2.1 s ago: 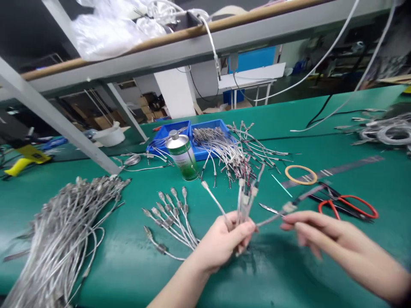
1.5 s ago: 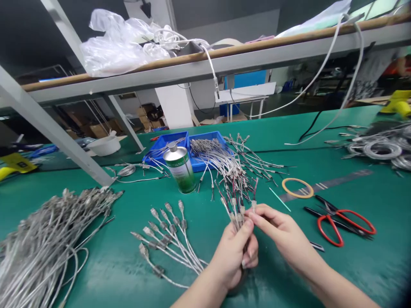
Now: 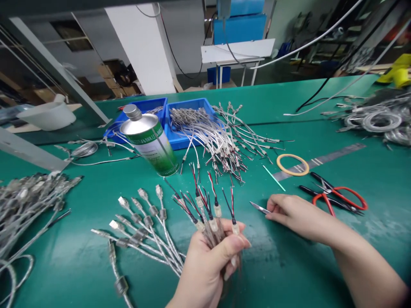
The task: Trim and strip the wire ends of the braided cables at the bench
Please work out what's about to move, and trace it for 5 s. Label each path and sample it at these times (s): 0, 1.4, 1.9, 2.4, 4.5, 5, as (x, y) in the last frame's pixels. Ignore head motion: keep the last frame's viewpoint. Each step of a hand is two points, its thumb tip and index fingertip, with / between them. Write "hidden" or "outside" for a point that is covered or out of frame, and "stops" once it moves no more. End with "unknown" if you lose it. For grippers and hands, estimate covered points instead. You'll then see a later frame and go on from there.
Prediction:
small metal knife blade: (265, 210) hidden hidden hidden hidden (283, 206)
right hand: (268, 212)/(273, 215) (270, 239)/(248, 227) (270, 243)/(252, 236) (271, 244)/(253, 239) unknown

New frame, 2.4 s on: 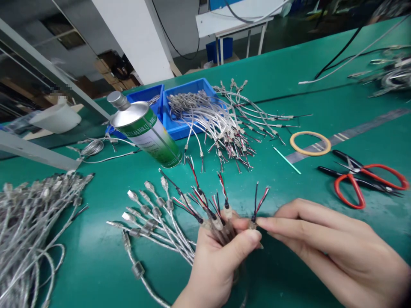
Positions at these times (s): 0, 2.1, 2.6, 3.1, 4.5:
bunch of braided silver cables: (223, 237) hidden hidden (236, 237) (230, 237)
small metal knife blade: hidden hidden (307, 196) (312, 218) (305, 204)

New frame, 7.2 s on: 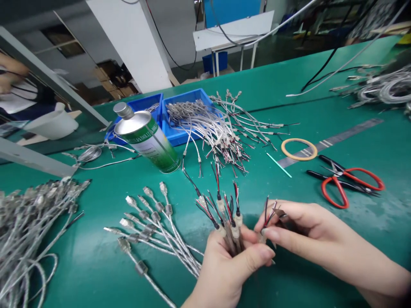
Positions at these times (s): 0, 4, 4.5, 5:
bunch of braided silver cables: (232, 242) hidden (246, 235) hidden
small metal knife blade: (288, 222) hidden (257, 220) hidden

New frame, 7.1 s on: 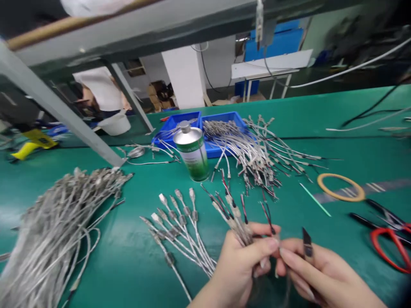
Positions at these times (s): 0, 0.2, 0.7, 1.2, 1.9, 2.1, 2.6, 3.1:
bunch of braided silver cables: (243, 238) (245, 240) (248, 239) (250, 240) (249, 240) (252, 241) (260, 248) (265, 247)
small metal knife blade: (308, 252) (312, 255) (314, 257) (314, 258) (317, 258) (337, 246) (348, 262) (352, 259)
left hand: (279, 240)/(278, 231) (282, 242)/(277, 230) (283, 243)/(272, 241) (284, 246)/(275, 247) (281, 242)/(275, 242) (284, 245)/(281, 250) (293, 255)/(292, 263) (294, 252)/(299, 268)
right hand: (282, 250)/(280, 271) (282, 249)/(280, 273) (284, 253)/(286, 267) (285, 254)/(289, 268) (285, 254)/(299, 275) (298, 240)/(299, 251) (299, 249)/(302, 265) (305, 248)/(309, 267)

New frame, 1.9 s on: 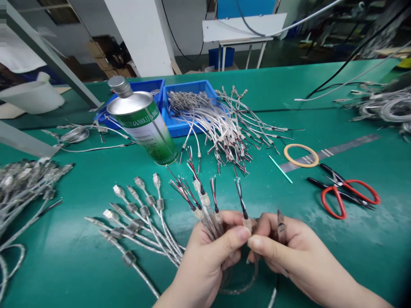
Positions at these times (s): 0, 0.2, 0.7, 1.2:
bunch of braided silver cables: (213, 228) (216, 229) (224, 236) (228, 235)
small metal knife blade: (281, 234) (302, 219) (311, 234) (314, 230)
left hand: (247, 225)/(241, 225) (249, 227)/(246, 232) (259, 236)/(257, 243) (260, 233)/(263, 247)
right hand: (251, 237)/(263, 252) (264, 220)/(264, 229) (265, 230)/(267, 244) (271, 228)/(274, 245)

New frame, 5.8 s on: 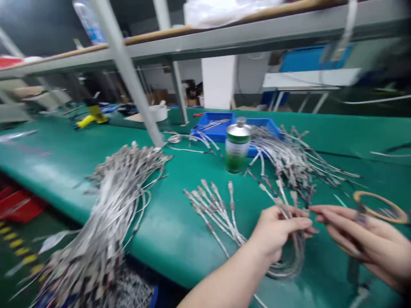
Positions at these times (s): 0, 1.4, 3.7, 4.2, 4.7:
bunch of braided silver cables: (289, 224) (306, 220) (294, 217) (294, 218) (298, 218)
left hand: (320, 221)/(307, 216) (331, 231)/(317, 226) (320, 220)/(311, 216) (325, 225)/(307, 219) (322, 221)/(326, 223)

